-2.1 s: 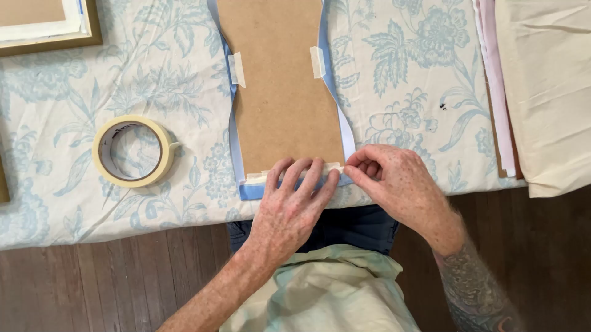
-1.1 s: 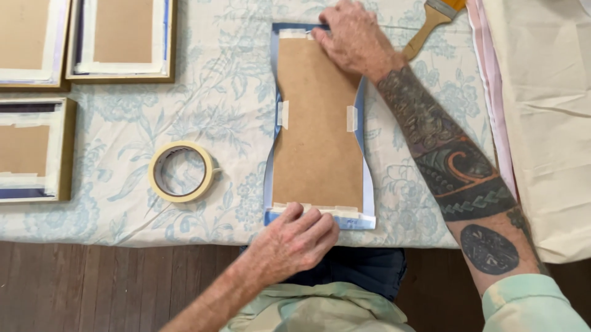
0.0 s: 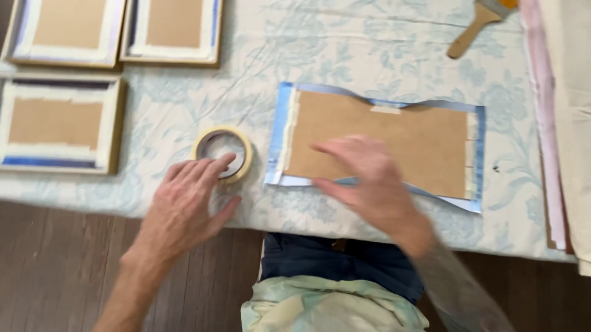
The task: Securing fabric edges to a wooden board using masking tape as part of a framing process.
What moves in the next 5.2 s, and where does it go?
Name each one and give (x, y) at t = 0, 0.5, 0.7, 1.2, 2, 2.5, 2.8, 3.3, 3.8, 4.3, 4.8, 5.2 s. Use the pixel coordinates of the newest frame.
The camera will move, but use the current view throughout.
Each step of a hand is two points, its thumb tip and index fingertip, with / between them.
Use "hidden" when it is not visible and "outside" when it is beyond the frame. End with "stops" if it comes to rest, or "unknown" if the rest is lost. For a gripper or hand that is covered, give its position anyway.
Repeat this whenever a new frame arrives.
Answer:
masking tape roll: (223, 155) (197, 196) (204, 205) (221, 208) (234, 194) (211, 160) (219, 164) stops
short strip of masking tape: hidden hidden hidden (270, 221) (247, 215) (422, 203) (423, 195) (417, 182) (408, 179) (405, 178) (403, 178) (400, 176)
left hand: (240, 201)/(233, 156) (211, 225)/(221, 199) (203, 241)/(216, 217) (253, 228)/(263, 205) (234, 204)/(242, 206) (251, 172)/(230, 130) (415, 208)/(410, 177) (411, 180)/(412, 176) (401, 177)/(407, 173) (396, 173)/(400, 168) (394, 174)/(397, 165) (394, 176)/(398, 162)
right hand: (313, 186)/(315, 147) (228, 205)/(223, 181) (235, 208)/(230, 194) (283, 222)/(283, 216) (252, 216)/(251, 207) (413, 209)/(415, 190) (420, 197)/(427, 177) (417, 184)/(424, 160) (415, 183)/(418, 178) (410, 178)/(415, 179) (407, 179)/(414, 177) (404, 181)/(411, 175)

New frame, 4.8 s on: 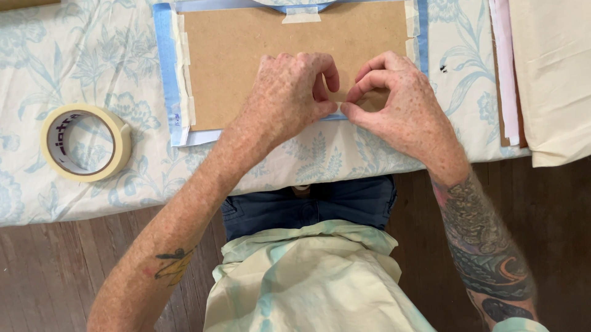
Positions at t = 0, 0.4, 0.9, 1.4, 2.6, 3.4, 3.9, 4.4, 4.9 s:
left hand: (328, 105)/(329, 93) (330, 107)/(331, 89) (327, 96)/(330, 90) (331, 103)/(326, 106) (335, 106)/(324, 111) (334, 101)/(327, 103) (332, 107)/(337, 87) (339, 103)/(348, 70) (330, 116)/(321, 76)
right hand: (343, 108)/(349, 103) (340, 111)/(346, 102) (350, 103)/(347, 101) (344, 113)/(343, 108) (341, 108)/(355, 107) (340, 108)/(348, 102) (345, 106)/(353, 106) (335, 111)/(358, 105) (344, 106)/(369, 92)

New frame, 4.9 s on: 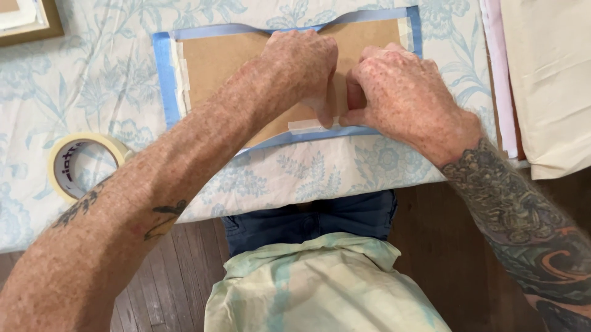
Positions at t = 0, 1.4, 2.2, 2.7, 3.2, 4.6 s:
masking tape roll: (90, 167) (90, 167) (64, 174) (71, 189) (52, 178) (85, 177)
short strip of masking tape: hidden hidden hidden (120, 174) (78, 239) (271, 131)
left hand: (325, 131)/(315, 91) (313, 131)/(309, 88) (105, 194)/(90, 149) (112, 180)/(122, 171) (101, 165)/(95, 162) (267, 131)/(270, 124)
right hand: (339, 121)/(363, 106) (352, 108)/(355, 91) (119, 169)/(93, 153) (122, 179)/(114, 173) (92, 236)/(87, 239) (277, 129)/(277, 114)

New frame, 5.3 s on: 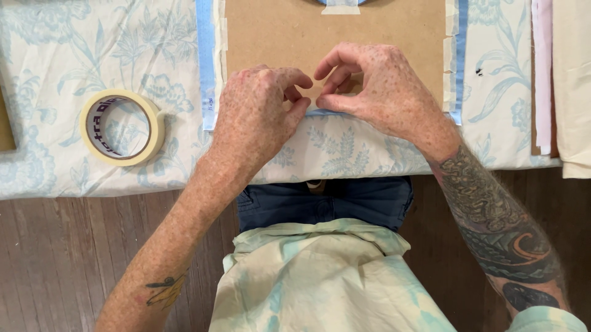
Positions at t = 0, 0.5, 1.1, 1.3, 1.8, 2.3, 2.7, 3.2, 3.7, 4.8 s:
left hand: (303, 100)/(308, 87) (309, 103)/(307, 89) (290, 91)/(300, 87) (313, 110)/(297, 110) (303, 105)/(295, 110) (305, 101)/(293, 105) (309, 102)/(296, 106) (296, 100)/(296, 98) (299, 110)/(307, 89) (302, 102)/(298, 86)
right hand: (320, 104)/(318, 84) (316, 105)/(316, 89) (318, 107)/(310, 91) (317, 105)/(314, 97) (319, 110)/(320, 101) (321, 101)/(324, 100) (319, 106)/(324, 105) (305, 104)/(333, 112) (310, 99)/(335, 109) (323, 103)/(354, 101)

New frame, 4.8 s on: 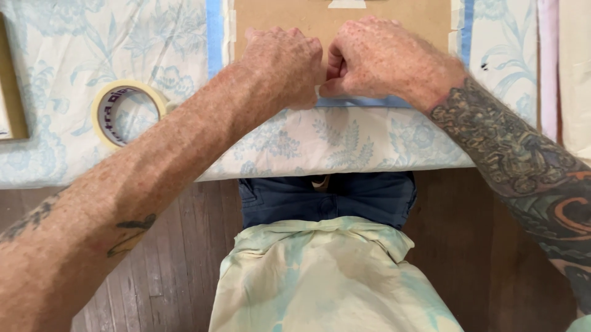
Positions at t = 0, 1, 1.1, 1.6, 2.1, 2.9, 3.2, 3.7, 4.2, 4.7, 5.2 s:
masking tape roll: (131, 114) (131, 114) (131, 114) (131, 114) (131, 114) (112, 124) (115, 127) (104, 107) (116, 109) stops
short strip of masking tape: hidden hidden hidden hidden hidden (158, 118) (160, 116) (228, 110) (296, 104) (284, 94) (279, 97)
left hand: (306, 90)/(302, 75) (311, 98)/(296, 79) (304, 96)/(294, 82) (293, 80)/(284, 84) (181, 141)/(143, 96) (156, 132)/(154, 113) (154, 121)/(150, 132) (149, 101)/(148, 92) (258, 133)/(239, 89) (275, 110)/(283, 86) (269, 112)/(283, 77)
right hand: (328, 90)/(359, 87) (330, 91)/(341, 81) (336, 91)/(338, 81) (339, 112)/(311, 89) (273, 89)/(259, 62) (175, 116)/(151, 103) (161, 120)/(158, 113) (148, 193)/(134, 203) (300, 110)/(298, 101) (293, 91)/(299, 74) (288, 93)/(293, 78)

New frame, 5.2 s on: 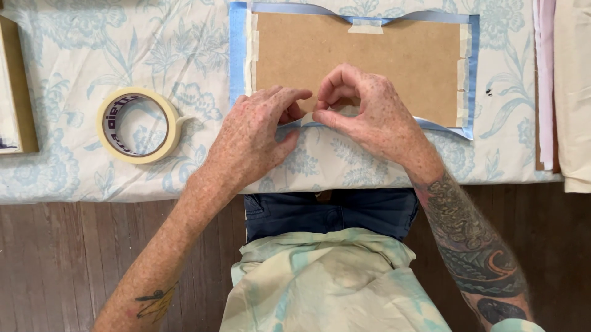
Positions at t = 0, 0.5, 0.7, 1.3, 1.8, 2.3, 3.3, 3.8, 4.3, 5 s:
left hand: (293, 132)/(308, 99) (308, 131)/(311, 100) (306, 122)/(311, 101) (306, 119)/(309, 98) (300, 121)/(309, 89) (297, 119)/(306, 85) (298, 108)/(293, 115) (299, 108)/(290, 113) (287, 106)/(283, 113) (300, 107)/(291, 102)
right hand: (316, 116)/(323, 102) (317, 116)/(322, 100) (317, 116)/(320, 103) (325, 108)/(313, 92) (314, 119)/(318, 117) (326, 119)/(315, 106) (315, 113)/(322, 112) (314, 116)/(323, 114) (309, 114)/(333, 124) (314, 119)/(321, 117)

